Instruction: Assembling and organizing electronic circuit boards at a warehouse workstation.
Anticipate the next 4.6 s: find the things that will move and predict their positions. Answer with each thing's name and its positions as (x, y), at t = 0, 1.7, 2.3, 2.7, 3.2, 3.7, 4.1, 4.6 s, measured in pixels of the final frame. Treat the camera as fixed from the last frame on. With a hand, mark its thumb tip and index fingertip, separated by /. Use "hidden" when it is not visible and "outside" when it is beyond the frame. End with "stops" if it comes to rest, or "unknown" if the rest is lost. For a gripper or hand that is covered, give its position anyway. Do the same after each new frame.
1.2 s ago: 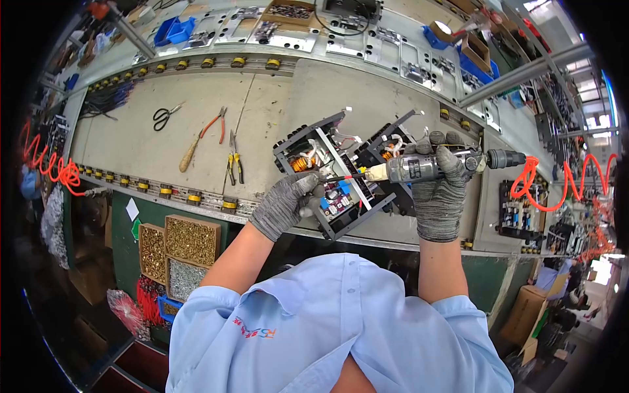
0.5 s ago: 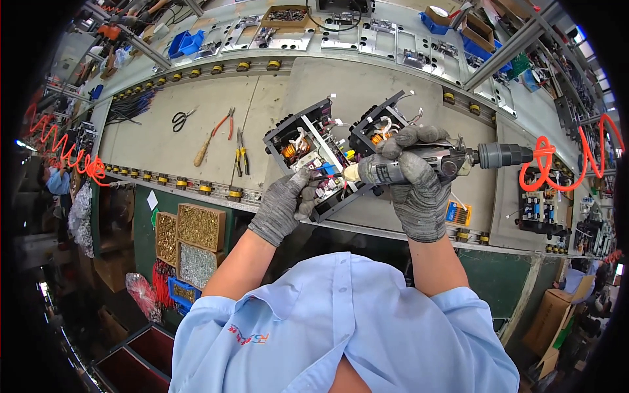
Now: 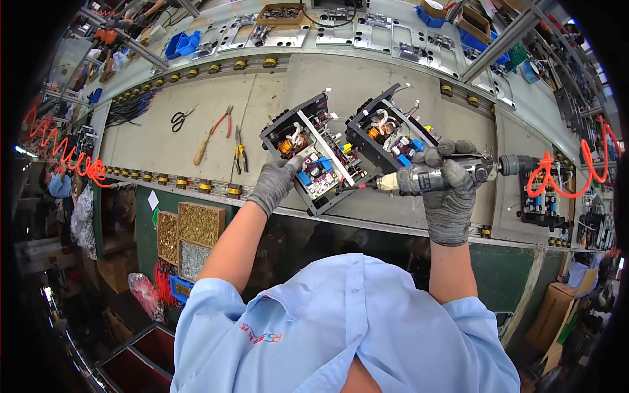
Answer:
pneumatic screwdriver with orange coiled hose: (442, 177) (341, 150) (328, 136) (315, 130) (304, 126) (416, 176) (416, 181) (410, 178)
left hand: (302, 159)/(299, 171) (319, 154)/(310, 149) (321, 147)/(313, 142) (320, 147)/(318, 139) (300, 158)/(296, 160) (318, 193)/(325, 195) (316, 191)/(327, 194) (317, 189)/(327, 201)
right hand: (450, 168)/(462, 143) (309, 160)/(315, 138) (302, 145)/(303, 127) (291, 146)/(290, 130) (288, 145)/(284, 127) (408, 171)/(421, 144) (414, 178)/(425, 148) (408, 181)/(420, 145)

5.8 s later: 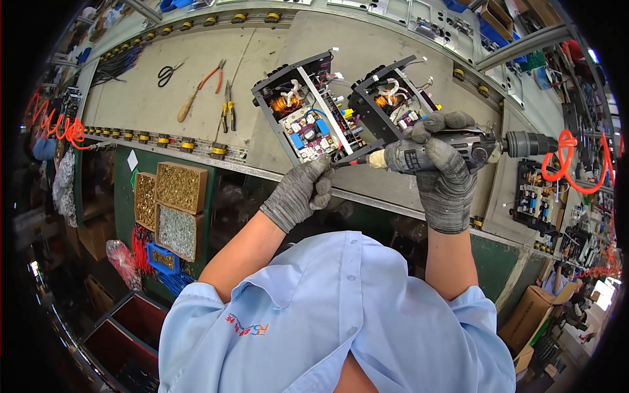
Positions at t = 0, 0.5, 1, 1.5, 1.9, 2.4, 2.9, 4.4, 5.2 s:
pneumatic screwdriver with orange coiled hose: (442, 153) (445, 146) (428, 141) (386, 125) (342, 106) (352, 120) (309, 137) (515, 171) (522, 207)
left hand: (323, 154)/(328, 172) (335, 157)/(333, 165) (329, 151)/(329, 158) (320, 177)/(320, 176) (347, 164)/(346, 159) (347, 168)/(345, 168) (343, 159)/(356, 152) (406, 128)/(406, 144) (408, 116)/(397, 111)
right hand: (439, 150)/(451, 121) (443, 139)/(454, 115) (408, 134)/(419, 114) (345, 124)/(353, 104) (308, 123)/(314, 95) (316, 130)/(320, 110) (291, 148)/(288, 123) (509, 166)/(528, 152) (521, 199)/(537, 192)

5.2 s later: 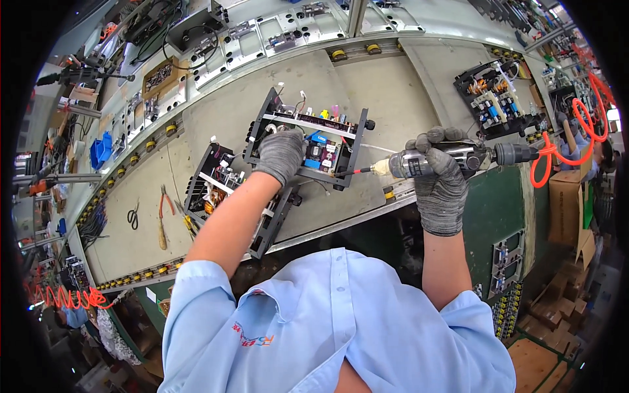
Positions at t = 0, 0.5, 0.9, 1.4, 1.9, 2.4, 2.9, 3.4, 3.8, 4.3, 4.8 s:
pneumatic screwdriver with orange coiled hose: (440, 161) (403, 135) (364, 120) (318, 125) (302, 119) (408, 147) (439, 175) (425, 172) (429, 166) (443, 155) (424, 145)
left hand: (305, 142)/(296, 144) (303, 139)/(294, 141) (307, 140)/(300, 142) (309, 136)/(300, 133) (302, 132)/(294, 131) (311, 172)/(318, 175) (322, 160)/(326, 174) (323, 158)/(330, 175) (325, 154)/(328, 171) (338, 143)/(336, 162) (339, 143)/(331, 151)
right hand: (432, 156)/(451, 129) (392, 128)/(401, 109) (336, 119)/(346, 101) (298, 145)/(295, 123) (289, 135)/(288, 114) (382, 144)/(388, 120) (428, 171)/(447, 145) (416, 171)/(428, 141) (421, 165)/(436, 135) (436, 156)/(453, 125) (409, 137)/(420, 121)

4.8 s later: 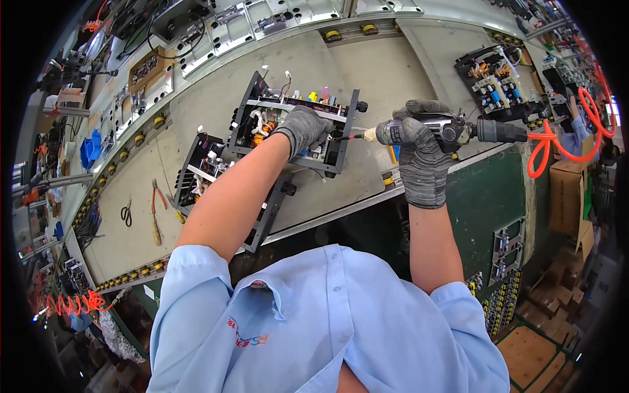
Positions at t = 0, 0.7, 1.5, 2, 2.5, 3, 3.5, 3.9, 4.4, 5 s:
pneumatic screwdriver with orange coiled hose: (428, 131) (395, 125) (350, 104) (333, 115) (431, 148) (446, 204) (414, 164) (407, 169) (395, 175) (430, 181)
open black electronics chassis: (226, 189) (226, 189) (226, 189) (226, 189) (226, 189) (226, 189) (174, 225) (122, 257) (99, 285) (83, 273)
open black electronics chassis: (295, 124) (295, 124) (295, 124) (295, 124) (295, 124) (295, 124) (222, 157) (147, 204) (110, 243) (96, 240)
gray conveyor pallet board: (265, 140) (265, 140) (265, 140) (265, 140) (265, 140) (264, 141) (209, 168) (158, 213) (117, 249) (103, 244)
left hand: (332, 127)/(324, 136) (314, 141)/(322, 137) (313, 142)/(328, 135) (308, 142)/(317, 134) (381, 201)/(380, 190) (384, 178)/(377, 169) (312, 187)/(307, 184) (235, 204)/(233, 205) (283, 188)/(278, 190) (150, 249)/(145, 251)
right hand: (411, 122)/(422, 104) (373, 116)/(381, 102) (318, 108)/(326, 90) (306, 128)/(312, 107) (401, 148)/(408, 127) (432, 208)/(437, 195) (406, 174)/(406, 162) (396, 181)/(397, 169) (387, 189)/(388, 178) (422, 197)/(422, 182)

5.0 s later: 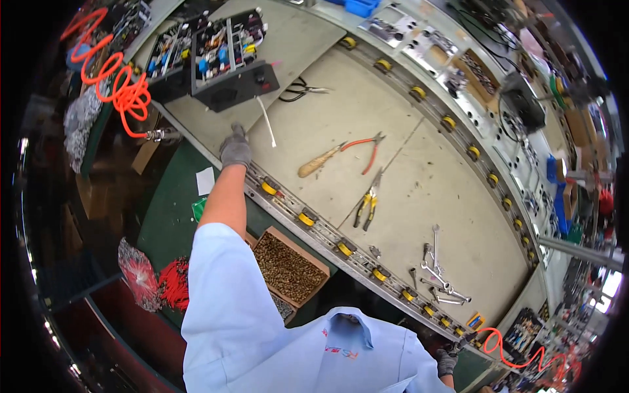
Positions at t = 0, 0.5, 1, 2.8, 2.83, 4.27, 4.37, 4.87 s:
pneumatic screwdriver with orange coiled hose: (452, 349) (448, 329) (437, 338) (456, 352) stops
open black electronics chassis: (172, 59) (121, 42) hidden hidden hidden hidden hidden hidden
open black electronics chassis: (231, 59) (167, 41) hidden hidden hidden hidden hidden hidden
gray conveyor pallet board: (231, 74) (172, 47) hidden hidden hidden hidden hidden hidden
gray conveyor pallet board: (526, 314) (526, 314) (526, 314) (526, 314) (526, 314) (512, 306) (510, 306) (513, 290)
open black electronics chassis: (523, 332) (523, 332) (523, 332) (523, 332) (523, 332) (522, 313) (521, 312) (526, 297)
open black electronics chassis: (532, 328) (532, 328) (532, 328) (532, 328) (532, 328) (526, 315) (525, 316) (532, 303)
left hand: (245, 136)/(236, 127) (297, 131)/(280, 115) (366, 237)/(367, 217) (437, 307)/(444, 297) (443, 311)/(450, 302) (469, 314)/(478, 313) (469, 309)/(479, 310) (483, 304)/(486, 303)
right hand: (438, 350)/(447, 343) (445, 324)/(448, 321) (420, 334)/(431, 329) (458, 353)/(463, 352) (456, 355)/(461, 353) (402, 386)/(401, 392) (373, 382)/(369, 387) (305, 363)/(297, 364)

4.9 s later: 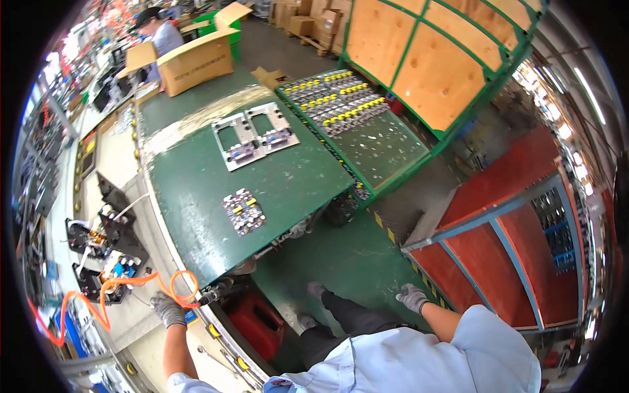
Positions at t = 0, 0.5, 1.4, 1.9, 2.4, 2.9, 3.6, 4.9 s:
gray conveyor pallet board: (128, 275) (169, 343) hidden hidden hidden hidden hidden hidden
open black electronics chassis: (110, 273) (154, 346) hidden hidden hidden hidden hidden hidden
open black electronics chassis: (101, 234) (126, 301) hidden hidden hidden hidden hidden hidden
left hand: (170, 297)/(166, 293) (233, 376)/(213, 366) (354, 250)/(350, 241) (389, 224)/(386, 217) (415, 205)/(412, 201) (577, 162)/(585, 162) (563, 151)/(563, 150) (579, 195)/(576, 192)
right hand: (398, 298)/(405, 289) (362, 293)/(361, 277) (516, 210)/(520, 199) (575, 199)/(585, 194) (570, 219)/(581, 215) (580, 238)/(585, 238) (571, 247)/(575, 243) (572, 247)/(578, 242)

